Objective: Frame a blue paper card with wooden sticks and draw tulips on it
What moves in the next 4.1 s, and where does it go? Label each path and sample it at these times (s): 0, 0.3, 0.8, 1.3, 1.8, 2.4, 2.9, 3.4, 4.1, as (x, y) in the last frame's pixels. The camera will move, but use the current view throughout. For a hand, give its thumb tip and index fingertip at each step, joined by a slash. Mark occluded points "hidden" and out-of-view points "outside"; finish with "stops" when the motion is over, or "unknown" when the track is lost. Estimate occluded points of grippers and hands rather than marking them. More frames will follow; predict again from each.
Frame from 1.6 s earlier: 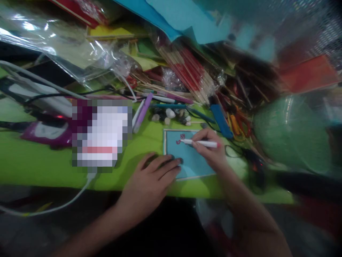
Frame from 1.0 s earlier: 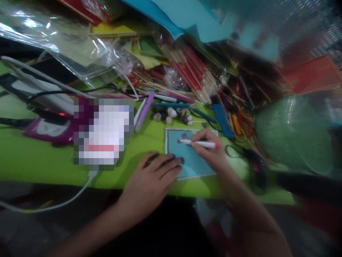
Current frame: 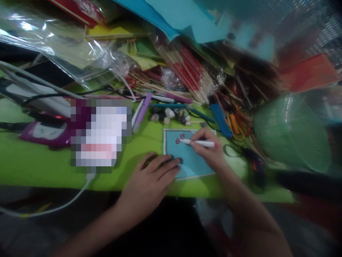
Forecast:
white marker with red end: (200, 143) (201, 141) (200, 142) (201, 143) (198, 143) (197, 142) (198, 143) (209, 140) (206, 141)
right hand: (190, 142)/(192, 142) (191, 140)/(194, 141) (190, 140)/(193, 141) (191, 141)/(193, 142) (188, 141)/(191, 142) (186, 142)/(190, 141) (188, 142)/(192, 142) (199, 139)/(203, 138) (197, 140)/(200, 141)

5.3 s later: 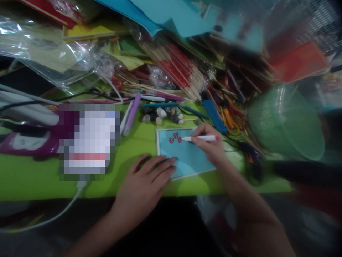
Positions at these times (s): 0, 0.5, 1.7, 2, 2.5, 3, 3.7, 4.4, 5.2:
white marker with red end: (201, 138) (201, 137) (200, 138) (200, 139) (199, 140) (203, 136) (202, 136) (194, 142) (196, 146)
right hand: (191, 138)/(195, 139) (191, 137)/(195, 137) (190, 138)/(194, 138) (190, 138)/(193, 139) (189, 139)/(193, 140) (193, 135)/(196, 135) (193, 139)/(193, 134) (185, 143)/(189, 143) (187, 148)/(191, 148)

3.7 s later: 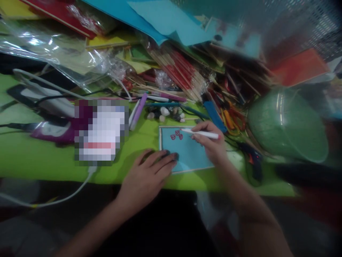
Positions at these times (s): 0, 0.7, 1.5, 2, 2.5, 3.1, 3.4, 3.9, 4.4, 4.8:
white marker with red end: (201, 133) (194, 138) (196, 142) (199, 140) (194, 139) (193, 139) (193, 141) (195, 144) (196, 145) (201, 132)
right hand: (193, 135)/(194, 131) (185, 139)/(189, 139) (187, 143)/(191, 144) (190, 141)/(194, 141) (183, 138)/(190, 139) (182, 139)/(188, 139) (183, 140)/(189, 141) (185, 145)/(191, 146) (185, 145)/(193, 145) (193, 133)/(194, 129)

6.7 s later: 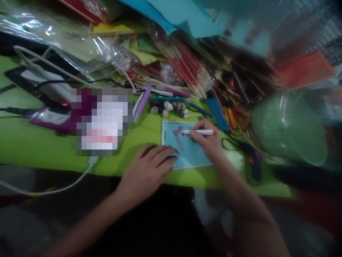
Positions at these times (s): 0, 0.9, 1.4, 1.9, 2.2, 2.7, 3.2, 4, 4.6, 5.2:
white marker with red end: (199, 132) (200, 137) (200, 141) (202, 132) (202, 131) (203, 132) (202, 133) (201, 136) (200, 141) (206, 133)
right hand: (190, 131)/(194, 132) (190, 137)/(194, 138) (191, 143)/(195, 144) (191, 129)/(196, 131) (191, 128)/(196, 131) (193, 130)/(197, 132) (193, 132)/(197, 134) (192, 135)/(196, 137) (191, 143)/(196, 144) (197, 134)/(200, 131)

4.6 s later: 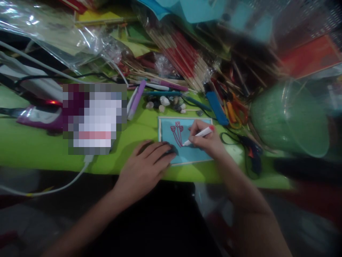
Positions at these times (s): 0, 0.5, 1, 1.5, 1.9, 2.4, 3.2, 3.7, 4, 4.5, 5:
white marker with red end: (198, 136) (204, 128) (203, 130) (202, 131) (202, 134) (202, 139) (203, 129) (204, 132) (203, 135) (202, 139) (208, 130)
right hand: (188, 138)/(194, 139) (195, 129)/(198, 126) (193, 130)/(196, 131) (192, 131)/(196, 133) (192, 135)/(196, 136) (191, 141)/(196, 142) (194, 128)/(198, 130) (194, 131)/(197, 133) (193, 136)/(197, 137) (191, 141)/(196, 143) (197, 129)/(201, 129)

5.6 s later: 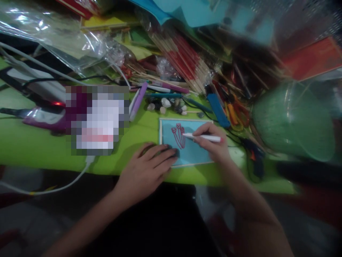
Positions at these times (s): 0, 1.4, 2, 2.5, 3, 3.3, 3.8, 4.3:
white marker with red end: (204, 137) (200, 140) (197, 138) (198, 137) (200, 139) (200, 138) (205, 137) (202, 145)
right hand: (193, 138)/(195, 136) (188, 140)/(193, 141) (187, 138)/(191, 137) (186, 137)/(191, 137) (188, 137)/(193, 139) (189, 137)/(194, 138) (193, 135)/(198, 136) (190, 146)/(196, 146)

